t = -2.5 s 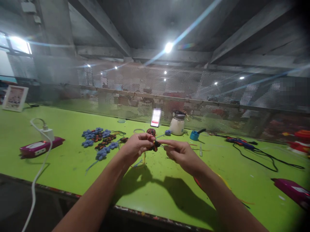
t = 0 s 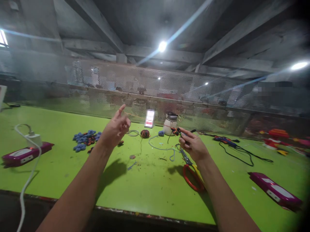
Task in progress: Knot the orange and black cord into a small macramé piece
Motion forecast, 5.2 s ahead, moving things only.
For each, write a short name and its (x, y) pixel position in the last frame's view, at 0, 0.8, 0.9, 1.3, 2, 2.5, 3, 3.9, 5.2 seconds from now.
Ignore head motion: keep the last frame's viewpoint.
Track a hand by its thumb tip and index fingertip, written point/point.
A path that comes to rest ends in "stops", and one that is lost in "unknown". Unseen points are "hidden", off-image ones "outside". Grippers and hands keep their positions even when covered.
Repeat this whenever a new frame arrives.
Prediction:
orange and black crocheted flower piece: (176, 131) (164, 135) (164, 136) (157, 143) (155, 147) (151, 149) (151, 150) (150, 151) (149, 147)
green-handled crochet hook: (181, 131) (171, 134) (171, 136) (164, 141) (162, 144) (158, 148) (157, 147) (157, 147) (163, 144)
left hand: (128, 118)/(130, 109) (133, 130)/(133, 127) (133, 127)/(130, 134) (139, 135)/(140, 128) (148, 139)/(142, 148) (155, 149)/(157, 138) (155, 149)/(155, 136) (155, 150)/(154, 139) (152, 145)/(153, 135)
right hand: (181, 135)/(178, 128) (172, 138)/(169, 131) (172, 138)/(168, 131) (167, 145)/(161, 139) (164, 147)/(158, 141) (159, 151)/(152, 143) (156, 147)/(153, 141) (157, 149)/(153, 144) (162, 147)/(159, 144)

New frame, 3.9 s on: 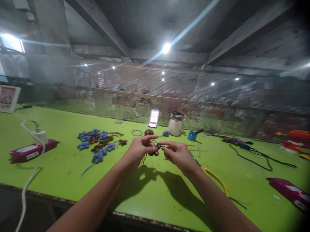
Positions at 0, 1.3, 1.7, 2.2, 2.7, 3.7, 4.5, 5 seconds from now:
green-handled crochet hook: (162, 146) (169, 143) (170, 143) (171, 144) (168, 144) (164, 144) (165, 148) (166, 148)
left hand: (160, 149)/(159, 137) (157, 143)/(157, 133) (156, 143)/(156, 135) (157, 142)/(157, 133) (155, 143)/(154, 137) (161, 143)/(153, 125) (161, 147)/(153, 127) (160, 147)/(153, 128)
right hand: (162, 148)/(158, 143) (168, 146)/(164, 143) (169, 145)/(165, 144) (170, 145)/(165, 143) (168, 146)/(165, 145) (164, 146)/(158, 139) (166, 148)/(160, 140) (166, 147)/(160, 142)

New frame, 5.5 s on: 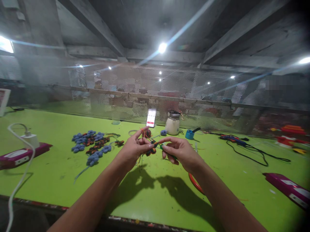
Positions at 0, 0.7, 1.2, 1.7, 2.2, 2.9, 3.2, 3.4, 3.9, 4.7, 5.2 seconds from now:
orange and black crocheted flower piece: (151, 150) (151, 149) (151, 149) (151, 149) (151, 149) (154, 150) (150, 147) (149, 147) (149, 147) (144, 145) (148, 148)
left hand: (156, 146)/(149, 128) (156, 146)/(150, 128) (156, 146)/(150, 128) (156, 145)/(150, 129) (156, 145)/(150, 128) (156, 147)/(153, 128) (152, 144)/(149, 128) (152, 143)/(149, 126) (153, 143)/(148, 125) (146, 142)/(150, 128) (152, 145)/(155, 133)

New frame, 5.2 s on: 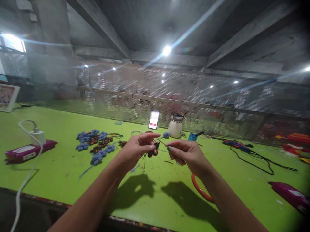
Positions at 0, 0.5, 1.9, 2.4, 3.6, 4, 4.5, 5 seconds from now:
orange and black crocheted flower piece: (153, 150) (156, 153) (153, 148) (160, 150) (159, 157) (155, 154) (155, 152) (156, 154)
left hand: (157, 148)/(161, 135) (159, 152)/(165, 134) (155, 148)/(153, 148) (164, 154)/(162, 131) (164, 152)/(162, 136) (163, 150)/(157, 132) (161, 152)/(155, 124) (161, 150)/(155, 126)
right hand: (170, 149)/(165, 147) (168, 150)/(164, 148) (170, 147)/(166, 145) (166, 144)/(165, 147) (162, 147)/(165, 152) (165, 149)/(161, 147) (164, 152)/(160, 150) (166, 148)/(162, 146)

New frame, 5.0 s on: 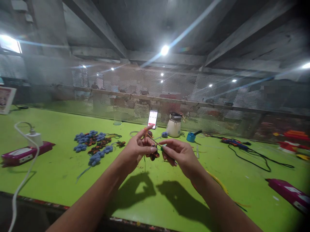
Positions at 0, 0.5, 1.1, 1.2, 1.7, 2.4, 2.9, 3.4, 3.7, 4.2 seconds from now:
orange and black crocheted flower piece: (153, 154) (149, 154) (149, 154) (149, 153) (150, 153) (153, 151) (148, 150) (151, 156) (155, 155) (147, 150)
left hand: (157, 150)/(153, 126) (152, 149)/(153, 125) (152, 149)/(153, 126) (151, 148)/(153, 126) (153, 151)/(159, 134) (155, 145)/(154, 124) (149, 146)/(156, 130) (156, 153)/(163, 133) (157, 150)/(159, 129) (147, 145)/(153, 127)

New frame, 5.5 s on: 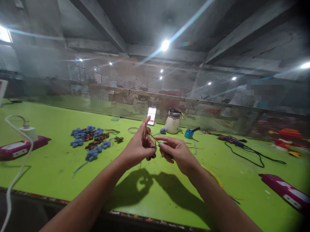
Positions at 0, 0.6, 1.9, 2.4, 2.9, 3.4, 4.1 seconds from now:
orange and black crocheted flower piece: (151, 152) (154, 147) (157, 151) (156, 149) (155, 150) (156, 149) (157, 148)
green-handled crochet hook: (161, 144) (164, 142) (164, 143) (167, 142) (167, 148) (166, 145) (167, 144)
left hand: (158, 151)/(148, 118) (158, 150)/(151, 119) (157, 153)/(160, 133) (157, 150)/(156, 131) (156, 152)/(161, 136) (155, 150)/(159, 134) (158, 149)/(156, 130)
right hand: (159, 145)/(153, 139) (164, 141)/(159, 136) (160, 145)/(161, 151) (160, 140)/(163, 146) (160, 142)/(164, 148) (161, 141)/(165, 146) (162, 140)/(164, 145)

